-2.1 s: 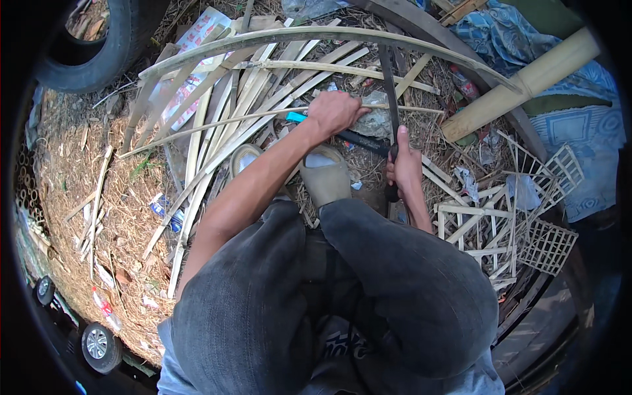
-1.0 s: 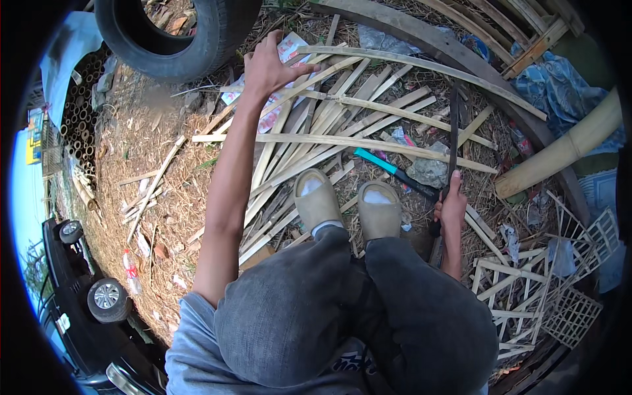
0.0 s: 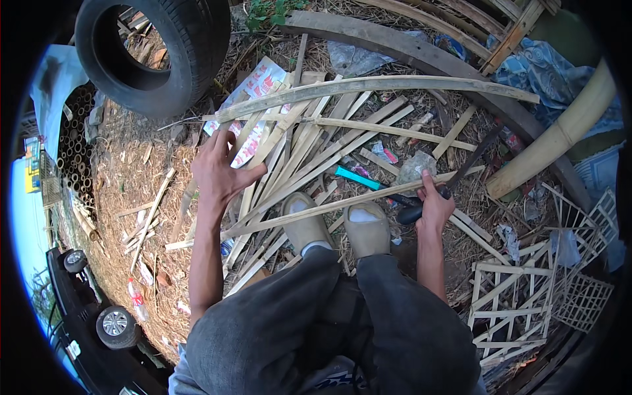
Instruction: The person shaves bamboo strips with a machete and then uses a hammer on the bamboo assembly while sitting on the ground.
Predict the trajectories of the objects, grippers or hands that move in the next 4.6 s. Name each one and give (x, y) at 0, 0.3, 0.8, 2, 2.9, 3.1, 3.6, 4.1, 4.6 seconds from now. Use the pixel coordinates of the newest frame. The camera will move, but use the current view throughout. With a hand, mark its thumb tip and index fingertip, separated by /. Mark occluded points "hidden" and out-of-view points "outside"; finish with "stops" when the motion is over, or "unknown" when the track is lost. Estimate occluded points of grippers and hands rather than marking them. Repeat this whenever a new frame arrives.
machete with black curved handle: (460, 176) (474, 191) (472, 215) (433, 167) (456, 164) (433, 169) (429, 161) (450, 134) (424, 172)
long flat bamboo strip: (331, 206) (333, 221) (343, 237) (337, 206) (346, 205) (353, 209) (342, 212) (351, 211) (354, 205)
bamboo assembly of a long rail with cross slats: (296, 95) (284, 82) (222, 74) (224, 113) stops
left hand: (260, 163)/(232, 135) (249, 160)/(215, 131) (212, 157)/(179, 151) (400, 162)/(378, 187) (408, 182)/(381, 197) (405, 180)/(382, 200) (404, 174)/(384, 196) (395, 184)/(385, 191) (393, 183)/(383, 191)
right hand: (423, 171)/(431, 181) (432, 192)/(438, 202) (436, 216)/(440, 224) (443, 208)/(426, 229) (456, 202)/(442, 227) (444, 204)/(437, 228) (445, 187)/(442, 217) (453, 196)/(440, 219) (434, 198)/(428, 210)

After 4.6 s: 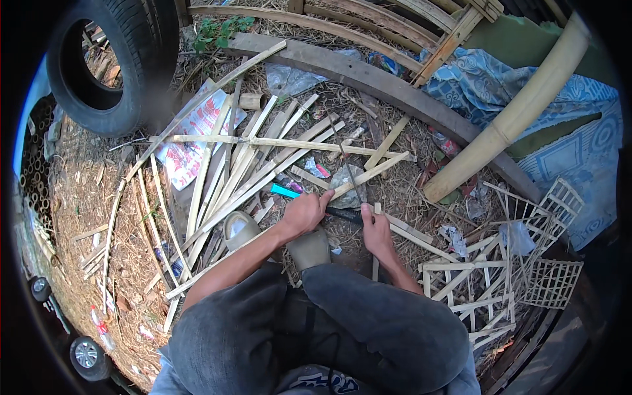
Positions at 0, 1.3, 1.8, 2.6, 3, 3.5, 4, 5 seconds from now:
machete with black curved handle: (354, 183) (357, 189) (345, 192) (339, 202) (324, 135) (317, 114) (317, 109) (311, 101)
claw hammer with teal and black handle: (293, 195) (293, 195) (293, 195) (293, 195) (293, 195) (293, 195) (293, 195) (386, 265)
long flat bamboo strip: (288, 219) (277, 269) stops
left hand: (325, 196)/(317, 204) (366, 163)/(348, 166) (354, 164)/(331, 170) (347, 169)/(323, 181) (304, 120)/(299, 148) (296, 118)/(306, 137) (308, 118)/(306, 144) (307, 110)/(315, 111)
right hand: (365, 206)/(361, 218) (360, 229)/(367, 238) (354, 239)/(361, 241) (366, 245)/(378, 252) (401, 117)/(398, 107) (379, 107)/(366, 92) (342, 222)/(355, 213) (415, 294)/(423, 301)

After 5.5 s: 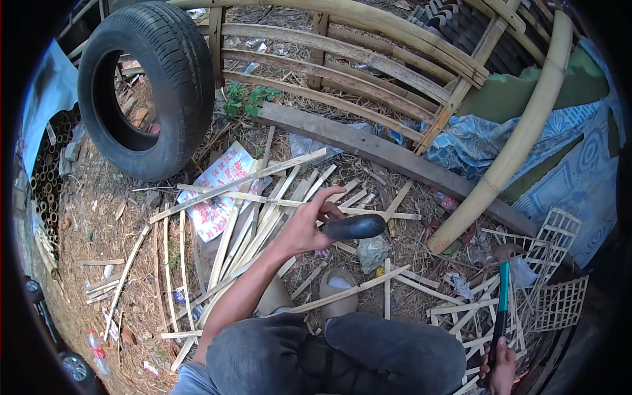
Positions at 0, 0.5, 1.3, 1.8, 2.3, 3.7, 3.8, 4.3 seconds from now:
machete with black curved handle: (344, 229) (357, 218) (365, 199) (346, 190) (426, 219) (430, 236) (433, 234) (419, 216)
claw hammer with teal and black handle: (504, 296) (463, 267) (432, 290) (467, 288) (516, 296) (432, 328) (440, 334) (538, 316)
left hand: (338, 230)/(345, 194) (370, 225)/(364, 215) (368, 199)/(368, 195) (356, 193)/(355, 191) (432, 215)/(429, 216) (433, 228)/(423, 234) (433, 223)/(425, 228) (423, 209)/(419, 211)
right hand: (502, 337)/(489, 357) (467, 333)/(432, 354) (427, 353)/(407, 364) (448, 358)/(417, 367) (486, 355)/(445, 367) (425, 394)/(411, 390) outside/(413, 390) (458, 382)/(430, 386)

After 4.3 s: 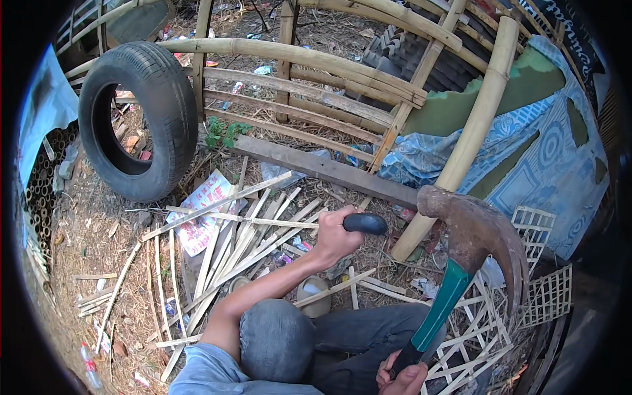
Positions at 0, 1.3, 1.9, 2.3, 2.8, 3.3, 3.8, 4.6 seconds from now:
machete with black curved handle: (357, 223) (354, 236) (366, 207) (366, 206) (375, 207) (367, 199) (377, 197) (326, 212)
claw hammer with teal and black handle: (452, 286) (412, 252) (435, 273) (423, 267) (506, 266) (416, 237) (469, 211) (499, 209)
left hand: (361, 217)/(358, 220) (367, 246)/(370, 241) (374, 217)/(375, 211) (376, 212)/(372, 213) (381, 212)/(380, 210) (374, 210)/(377, 204) (381, 210)/(383, 204) (347, 188)/(341, 186)
right hand: (403, 357)/(383, 365) (418, 244)/(392, 267) (445, 273)/(416, 298) (432, 268)/(406, 293) (490, 264)/(449, 284) (416, 241)/(407, 275) (456, 207)/(433, 246) (497, 207)/(476, 238)

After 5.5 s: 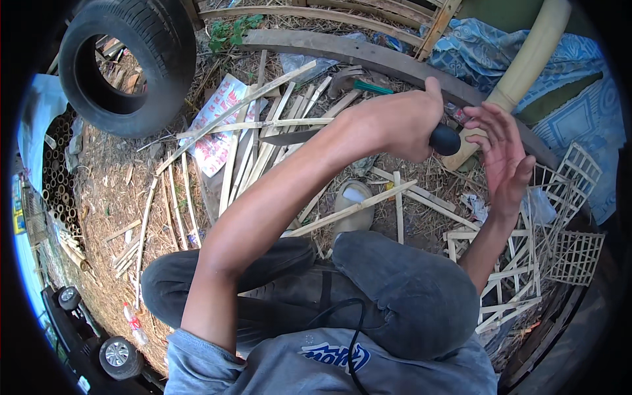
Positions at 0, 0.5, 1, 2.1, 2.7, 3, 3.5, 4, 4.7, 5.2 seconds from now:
machete with black curved handle: (341, 135) (386, 171) (372, 170) (395, 157) (412, 148) (390, 142) (389, 147) (387, 140) (393, 150) (377, 143)
long flat bamboo strip: (311, 227) (311, 227) (316, 223) (305, 226) (313, 213) (294, 213) (293, 215) (277, 194) (294, 175) (294, 178)
bamboo assembly of a long rail with cross slats: (202, 131) (202, 131) (202, 131) (202, 131) (202, 131) (202, 131) (185, 141) (139, 110) (174, 148) (174, 148)
left hand: (427, 149)/(425, 105) (390, 155)/(372, 122) (360, 217)/(341, 202) (323, 224)/(310, 229) (320, 204)/(306, 209) (346, 157)/(336, 153) (186, 192)/(187, 207) (186, 166)/(164, 182) (354, 146)/(336, 164) (351, 148)/(339, 160)
right hand: (503, 136)/(483, 111) (445, 194)/(435, 199) (416, 215)/(407, 218) (390, 192)/(385, 191) (377, 172)/(381, 181) (362, 171)/(364, 178) (359, 172)/(363, 180) (350, 155)/(356, 164) (399, 188)/(390, 201) (386, 174)/(383, 192)

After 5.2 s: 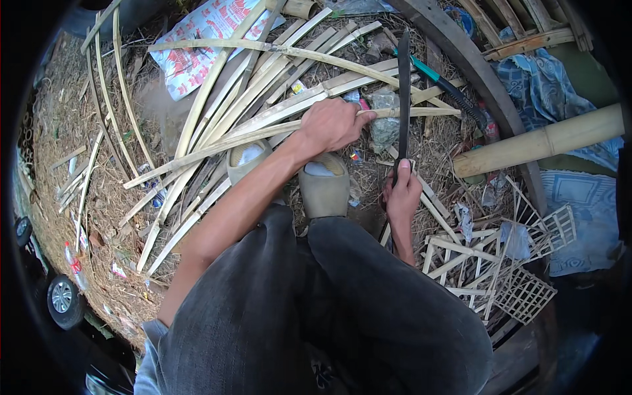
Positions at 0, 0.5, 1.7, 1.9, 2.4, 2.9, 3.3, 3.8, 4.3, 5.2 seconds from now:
machete with black curved handle: (404, 118) (396, 116) (431, 105) (427, 114) (398, 121) (418, 116) (406, 113) (452, 119) (423, 111) (415, 125)
long flat bamboo strip: (286, 127) (280, 123) (281, 127) (291, 126) (289, 131) (284, 133) (287, 133) (288, 135) (304, 124) (304, 134)
left hand: (372, 113)/(348, 120) (369, 111)/(345, 119) (368, 112)/(342, 121) (378, 112)/(350, 120) (374, 113)/(346, 122) (369, 115)/(342, 125) (371, 116)/(345, 127) (378, 112)/(347, 127) (391, 99)/(365, 119) (392, 106)/(367, 123)
right hand: (403, 159)/(389, 177) (399, 153)/(383, 174) (433, 131)/(410, 159) (446, 147)/(415, 162) (413, 135)/(396, 168) (430, 139)/(407, 170) (414, 142)/(397, 171) (463, 147)/(431, 159) (433, 143)/(417, 168) (423, 143)/(405, 169)

